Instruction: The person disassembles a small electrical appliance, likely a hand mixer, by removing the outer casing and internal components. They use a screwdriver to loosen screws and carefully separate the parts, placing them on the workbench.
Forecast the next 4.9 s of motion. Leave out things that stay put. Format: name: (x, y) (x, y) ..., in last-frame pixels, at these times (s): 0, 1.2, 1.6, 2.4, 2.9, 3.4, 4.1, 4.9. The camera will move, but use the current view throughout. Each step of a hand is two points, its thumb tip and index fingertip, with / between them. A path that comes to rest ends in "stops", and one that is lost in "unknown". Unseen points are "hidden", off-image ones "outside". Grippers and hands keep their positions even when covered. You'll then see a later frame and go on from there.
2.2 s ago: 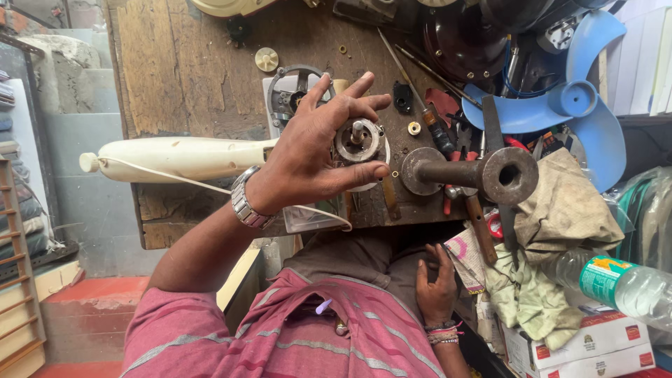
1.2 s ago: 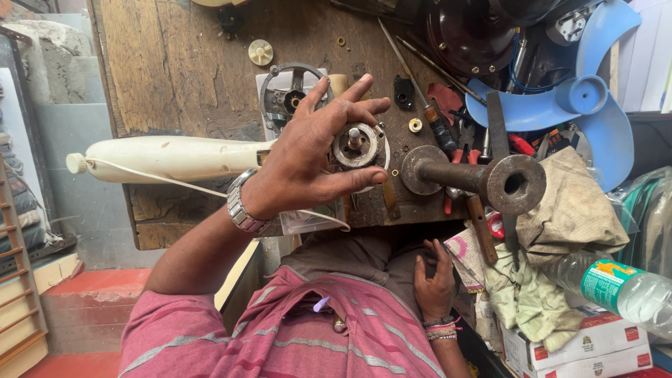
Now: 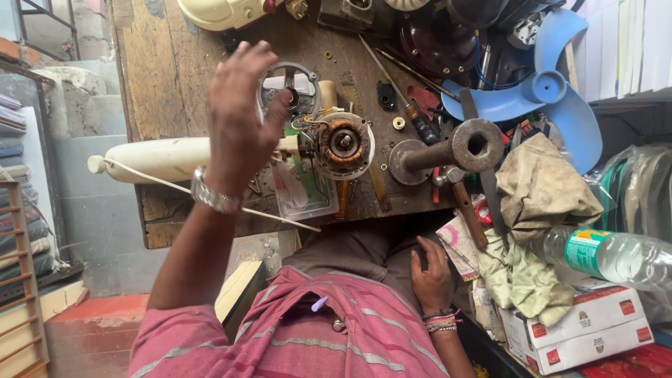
metal motor end cover with black gearbox: (289, 94) (295, 95) (328, 127) (345, 143) (346, 144) (344, 144) (307, 91) (297, 85)
left hand: (287, 91)/(270, 61) (280, 113)/(268, 66) (329, 157)/(320, 104) (344, 172)/(341, 131) (347, 175)/(349, 141) (344, 175)/(346, 136) (293, 106)/(280, 55) (290, 110)/(268, 56)
right hand: (414, 253)/(420, 238) (413, 260)/(418, 246) (413, 260)/(418, 246) (409, 259)/(414, 245) (410, 259)/(414, 245) (409, 260)/(414, 246) (410, 260)/(415, 247) (302, 105)/(313, 94)

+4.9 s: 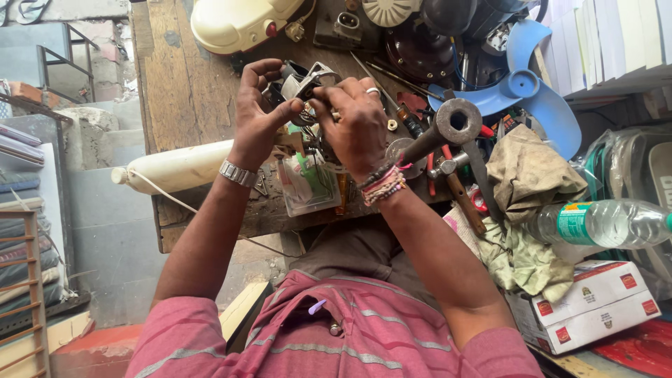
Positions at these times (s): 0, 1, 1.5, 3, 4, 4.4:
metal motor end cover with black gearbox: (304, 86) (311, 87) (312, 89) (340, 129) (346, 132) (353, 137)
left hand: (300, 105)/(278, 64) (304, 108)/(279, 60) (306, 111)/(280, 60) (321, 163)/(314, 89) (346, 157)/(335, 102) (353, 168)/(349, 110)
right hand: (310, 100)/(319, 90) (351, 132)/(349, 124) (349, 137)/(349, 123) (338, 158)/(335, 91) (365, 167)/(366, 151) (355, 167)/(354, 149)

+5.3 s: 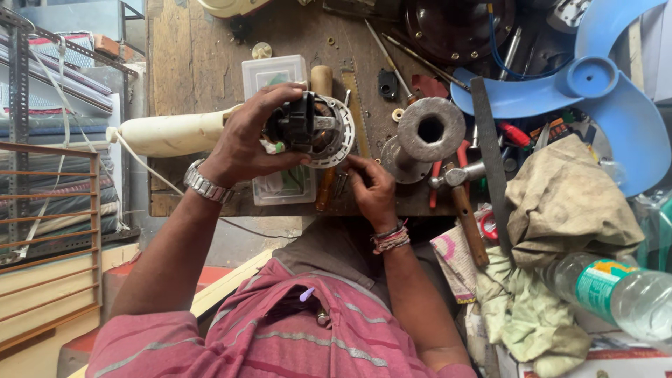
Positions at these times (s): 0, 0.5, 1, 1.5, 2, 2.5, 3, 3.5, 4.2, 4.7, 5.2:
metal motor end cover with black gearbox: (308, 124) (309, 124) (292, 125) (280, 129) (280, 132) stops
left hand: (305, 162)/(298, 92) (306, 162)/(301, 93) (296, 163)/(283, 90) (289, 162)/(271, 90) (291, 169)/(274, 95) stops
right hand: (352, 170)/(350, 157) (347, 173)/(344, 162) (343, 172)/(339, 162) (329, 150)/(332, 134) (333, 138)/(348, 123) (329, 143)/(339, 124) (331, 142)/(341, 129) (333, 146)/(339, 135) (325, 149)/(332, 134) stops

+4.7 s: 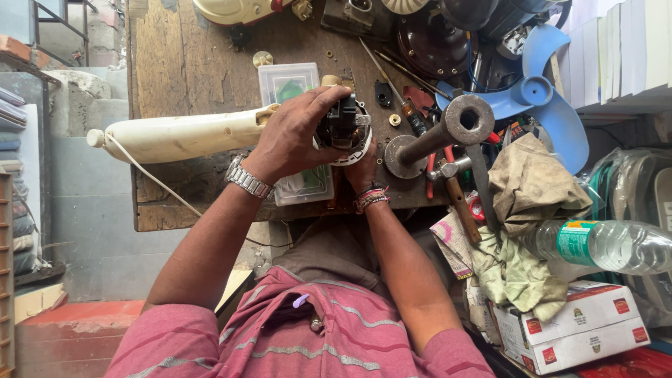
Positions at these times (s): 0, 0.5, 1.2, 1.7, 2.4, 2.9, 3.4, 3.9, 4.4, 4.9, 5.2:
left hand: (342, 154)/(345, 90) (342, 154)/(345, 90) (341, 157)/(343, 92) (342, 155)/(345, 91) (341, 157)/(345, 92) (342, 160)/(345, 94) (341, 156)/(345, 93) (343, 157)/(346, 94) (341, 160)/(344, 84) (341, 162)/(342, 84) (343, 158)/(337, 78)
right hand: (332, 148)/(338, 137) (332, 149)/(338, 138) (332, 150)/(340, 137) (337, 146)/(346, 129) (331, 151)/(355, 125) (331, 149)/(352, 129) (334, 149)/(354, 131) (332, 151)/(356, 130) (335, 152)/(358, 133) (337, 155)/(348, 140) (336, 156)/(345, 144)

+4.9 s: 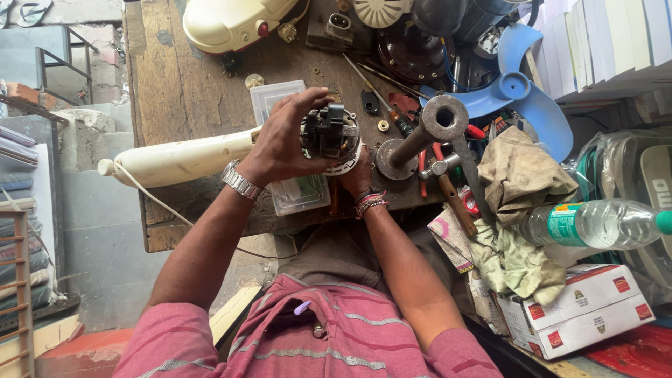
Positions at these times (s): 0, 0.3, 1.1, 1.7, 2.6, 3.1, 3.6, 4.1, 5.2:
metal motor end cover with black gearbox: (331, 128) (330, 126) (313, 108) (281, 97) (283, 87) stops
copper-coloured rotor with steel shaft: hidden hidden (333, 135) (333, 135) (339, 141) (342, 133) (322, 88) (291, 156) (276, 161)
left hand: (332, 164)/(325, 92) (333, 160)/(320, 86) (329, 142)/(285, 67) (277, 91)/(259, 74) (347, 135)/(322, 136) (354, 112)/(320, 127) (310, 64)/(284, 88) (238, 122)/(251, 149) (225, 137)/(236, 161)
right hand: (331, 161)/(341, 146) (331, 162)/(338, 151) (329, 163)/(337, 150) (330, 161)/(338, 146) (382, 191)/(385, 181) (378, 190)/(380, 180) (379, 181)/(382, 172) (388, 157)/(387, 139) (395, 188)/(395, 180)

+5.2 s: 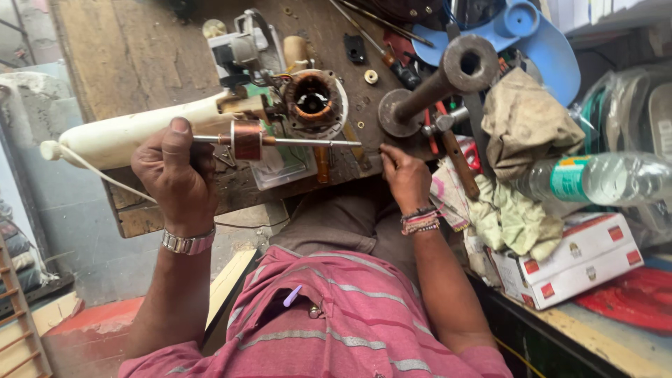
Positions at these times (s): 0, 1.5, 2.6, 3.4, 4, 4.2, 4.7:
copper-coloured rotor with steel shaft: (247, 141) (250, 144) (256, 132) (303, 146) (287, 142) (277, 141) (283, 143)
left hand: (177, 125)/(197, 150) (183, 131)/(202, 150) (196, 125)/(211, 148) (247, 138)/(259, 157) (227, 139)/(241, 155) (220, 137)/(235, 154) (228, 140)/(243, 153)
right hand: (384, 154)/(383, 144) (386, 139)/(390, 138) (386, 129)/(388, 110) (328, 161)/(328, 143) (390, 143)/(388, 130) (367, 140)/(369, 135) (368, 146)/(375, 144)

